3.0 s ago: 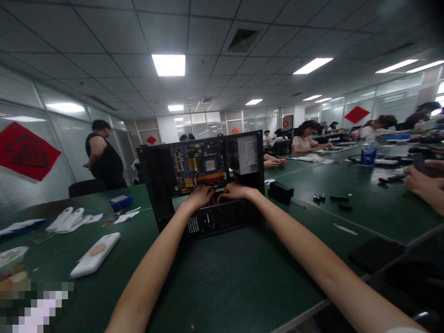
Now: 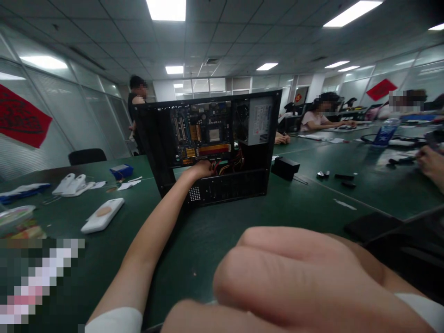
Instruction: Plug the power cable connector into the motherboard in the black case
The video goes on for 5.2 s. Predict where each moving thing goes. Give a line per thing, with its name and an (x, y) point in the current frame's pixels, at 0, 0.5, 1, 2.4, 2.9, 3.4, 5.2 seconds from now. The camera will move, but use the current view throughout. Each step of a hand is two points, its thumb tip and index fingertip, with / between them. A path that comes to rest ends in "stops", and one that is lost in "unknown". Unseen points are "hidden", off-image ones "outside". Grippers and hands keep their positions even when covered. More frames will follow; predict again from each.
black open computer case: (210, 151) (210, 151) (210, 151) (208, 157) (206, 159) (208, 158) (173, 166)
power connector with multicolored wires: (217, 167) (216, 168) (216, 168) (198, 175) (198, 175) (198, 175) hidden
left hand: (213, 172)/(212, 173) (215, 171)/(214, 172) (214, 172)/(212, 174) (196, 191)/(201, 183) (178, 185)/(180, 176) (176, 182)/(172, 172) unknown

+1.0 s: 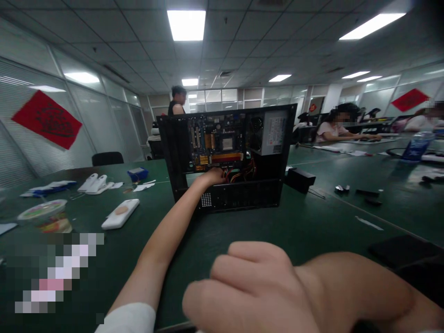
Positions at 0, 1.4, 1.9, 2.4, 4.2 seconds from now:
black open computer case: (226, 160) (223, 163) (220, 165) (222, 165) (190, 171)
power connector with multicolored wires: (230, 175) (213, 181) (213, 181) (213, 181) hidden
left hand: (226, 179)/(223, 181) (209, 196)/(213, 189) (191, 190)/(193, 181) (189, 186)/(185, 177) unknown

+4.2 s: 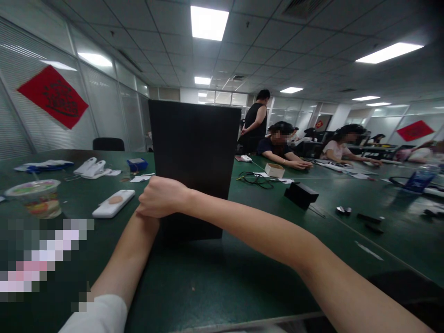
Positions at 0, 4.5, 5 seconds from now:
black open computer case: (194, 170) (195, 170) (208, 171)
right hand: (137, 207)/(150, 208) (119, 230)/(146, 224) unknown

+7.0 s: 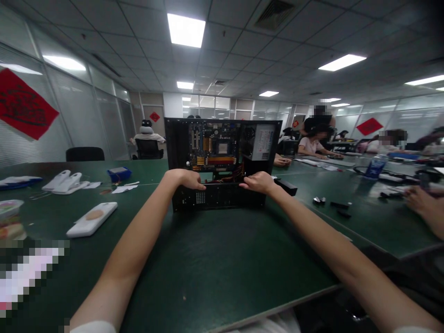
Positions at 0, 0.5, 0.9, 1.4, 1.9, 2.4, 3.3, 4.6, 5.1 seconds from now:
power connector with multicolored wires: (223, 177) (223, 177) (223, 177) (221, 181) (216, 173) (228, 174) (232, 170) (231, 173) (226, 167)
left hand: (206, 189)/(199, 188) (206, 191)/(201, 190) (196, 200)/(197, 197) (207, 189)/(214, 186) (211, 182)/(211, 182) (221, 192)/(225, 181) (222, 179)/(236, 163) (227, 200)/(237, 165) (229, 181)/(232, 165)
right hand: (241, 184)/(249, 184) (240, 185)/(247, 183) (237, 190)/(244, 189) (229, 186)/(235, 184) (209, 169)/(212, 171) (222, 180)/(220, 179) (235, 177)/(240, 180) (233, 173)/(241, 177) (226, 174)/(234, 177)

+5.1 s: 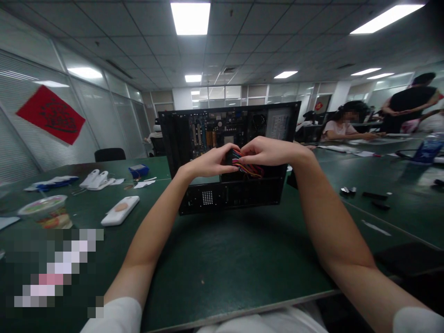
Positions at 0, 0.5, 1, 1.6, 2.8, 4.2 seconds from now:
power connector with multicolored wires: (234, 157) (229, 160) (226, 156) (236, 168) (231, 159) (221, 158)
left hand: (240, 172)/(243, 156) (234, 171)/(238, 157) (234, 167)/(240, 143) (241, 179)/(249, 151) (231, 165)/(238, 136) (222, 167)/(231, 146)
right hand: (237, 165)/(246, 168) (227, 167)/(236, 170) (231, 165)/(234, 165) (243, 179)/(248, 179) (232, 165)/(230, 165) (223, 168)/(221, 166)

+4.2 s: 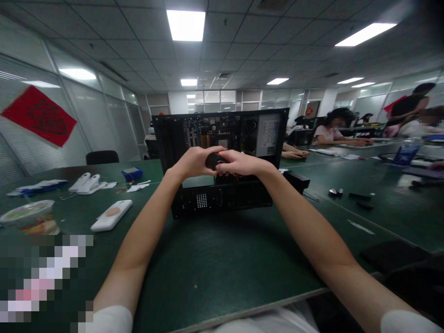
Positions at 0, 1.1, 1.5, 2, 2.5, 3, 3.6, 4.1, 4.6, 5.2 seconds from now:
power connector with multicolored wires: (215, 162) (215, 162) (217, 148) (219, 151) (218, 154) (219, 166) (222, 171) stops
left hand: (216, 170)/(224, 150) (216, 171)/(223, 152) (217, 158)/(217, 140) (214, 152)/(217, 143) (212, 155)/(214, 150) (213, 165)/(216, 163) (218, 170)/(220, 170) (221, 169)/(222, 169) (219, 170)/(219, 170) (218, 171)/(218, 171)
right hand: (216, 171)/(215, 170) (214, 171)/(215, 172) (216, 156)/(217, 158) (217, 143)/(217, 155) (223, 158)/(215, 147) (224, 165)/(222, 162) (228, 170)/(227, 169) (228, 171)/(226, 171) (228, 172)/(226, 171) (227, 175)/(227, 174)

